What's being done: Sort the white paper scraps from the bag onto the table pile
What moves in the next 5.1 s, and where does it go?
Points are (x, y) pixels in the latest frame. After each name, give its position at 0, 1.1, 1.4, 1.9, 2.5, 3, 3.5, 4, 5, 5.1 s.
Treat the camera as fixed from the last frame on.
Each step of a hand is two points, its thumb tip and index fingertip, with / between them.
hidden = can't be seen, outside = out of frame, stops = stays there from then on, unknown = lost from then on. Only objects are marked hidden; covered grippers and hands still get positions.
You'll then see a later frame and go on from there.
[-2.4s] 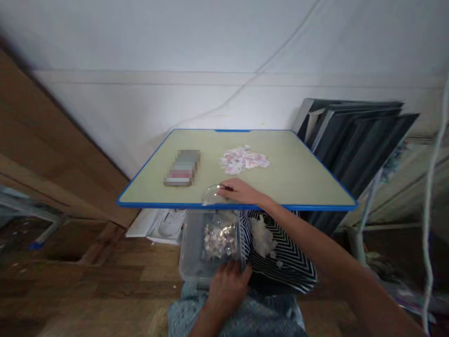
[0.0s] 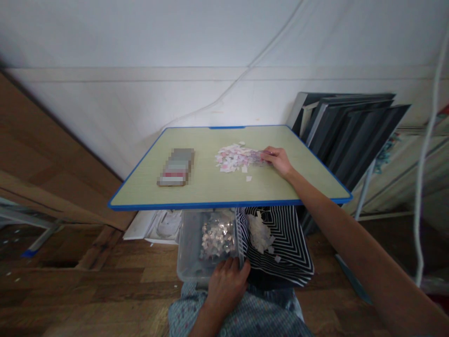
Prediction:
clear plastic protractor: (255, 158) (261, 177) (264, 183) (269, 182) (270, 186) (271, 187) (259, 155) (254, 158) (255, 159) (258, 158)
small bunch of white paper scraps: (248, 177) (256, 189) (260, 197) (263, 200) (267, 204) hidden hidden hidden hidden hidden
right hand: (259, 156)/(263, 161) (262, 172)/(262, 174) (264, 178)/(268, 181) (267, 176)/(270, 179) (270, 181)/(274, 183) (270, 181)/(273, 183) (261, 151)/(264, 159) (257, 155)/(261, 162) (259, 157)/(265, 164) (259, 156)/(265, 164)

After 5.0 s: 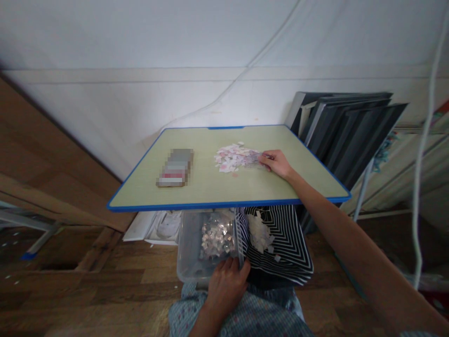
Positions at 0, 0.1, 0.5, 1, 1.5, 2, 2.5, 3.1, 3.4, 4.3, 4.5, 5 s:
clear plastic protractor: (254, 159) (257, 158) (250, 160) (247, 170) (245, 170) (247, 167) (250, 163) (253, 162) (243, 174) (218, 193) (217, 194) (234, 180)
right hand: (258, 156)/(264, 164) (258, 156)/(264, 164) (254, 160)/(260, 167) (251, 167)/(259, 173) (250, 169)/(259, 174) (250, 166)/(261, 172) (252, 163)/(263, 169) (257, 160)/(265, 167) (245, 173)/(252, 180) (220, 189)/(234, 192) (220, 191)/(231, 195) (238, 178)/(250, 186)

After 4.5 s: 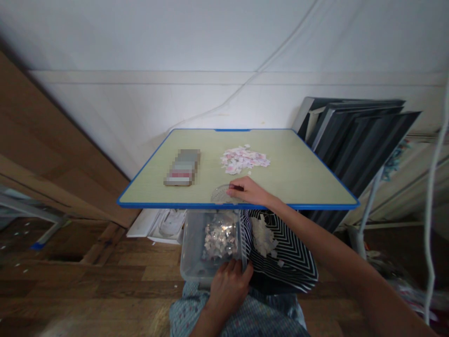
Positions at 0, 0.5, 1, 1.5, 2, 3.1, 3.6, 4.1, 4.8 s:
clear plastic protractor: (222, 195) (240, 182) (263, 161) (260, 162) (260, 161) (254, 166) (258, 170) (265, 191) (268, 192)
small bunch of white paper scraps: hidden hidden hidden hidden (255, 179) (255, 179) (255, 179) (265, 202) hidden
right hand: (226, 192)/(237, 196) (245, 180)/(256, 189) (265, 157)/(270, 164) (263, 159)/(268, 166) (264, 158)/(268, 164) (261, 166)/(264, 172) (263, 168)/(266, 174) (267, 188)/(282, 190) (271, 189)/(278, 193)

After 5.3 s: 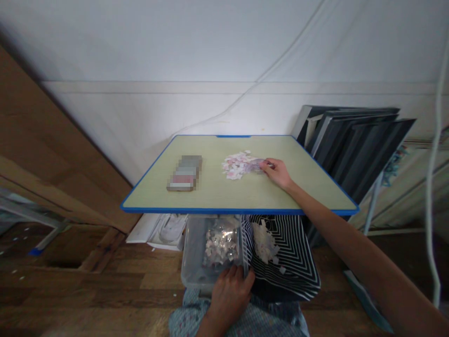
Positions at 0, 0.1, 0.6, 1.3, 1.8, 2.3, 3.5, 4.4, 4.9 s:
clear plastic protractor: (257, 167) (253, 169) (251, 173) (259, 172) (257, 170) (256, 178) (257, 178) (264, 179) (268, 177)
right hand: (259, 163)/(264, 170) (256, 165)/(261, 172) (255, 170)/(264, 177) (261, 169)/(270, 177) (261, 168)/(269, 177) (259, 172)/(268, 179) (260, 173)/(267, 180) (265, 175)/(276, 181) (270, 173)/(278, 180)

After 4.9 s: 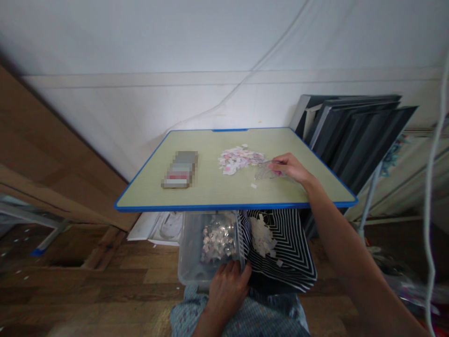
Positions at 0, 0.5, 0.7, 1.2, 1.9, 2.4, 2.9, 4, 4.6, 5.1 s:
clear plastic protractor: (265, 171) (269, 188) (267, 181) (252, 176) (228, 191) (225, 191) (255, 159) (254, 164) (247, 170) (251, 166)
right hand: (267, 168)/(275, 174) (268, 182)/(278, 186) (268, 173)/(276, 179) (255, 176)/(268, 181) (231, 189)/(244, 193) (232, 189)/(243, 194) (257, 156)/(261, 160) (257, 167)/(262, 168) (251, 171)/(256, 171) (253, 169)/(258, 170)

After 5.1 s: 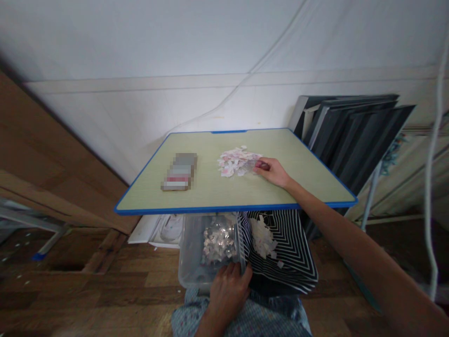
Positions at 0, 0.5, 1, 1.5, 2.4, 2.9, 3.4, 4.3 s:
clear plastic protractor: (250, 168) (255, 167) (255, 174) (255, 166) (256, 169) (255, 172) (260, 168) (258, 175)
right hand: (252, 170)/(258, 171) (258, 170)/(263, 171) (258, 173)/(264, 174) (258, 169)/(263, 170) (259, 170)/(265, 172) (259, 172)/(265, 174) (262, 170)/(270, 171) (262, 176)/(269, 175)

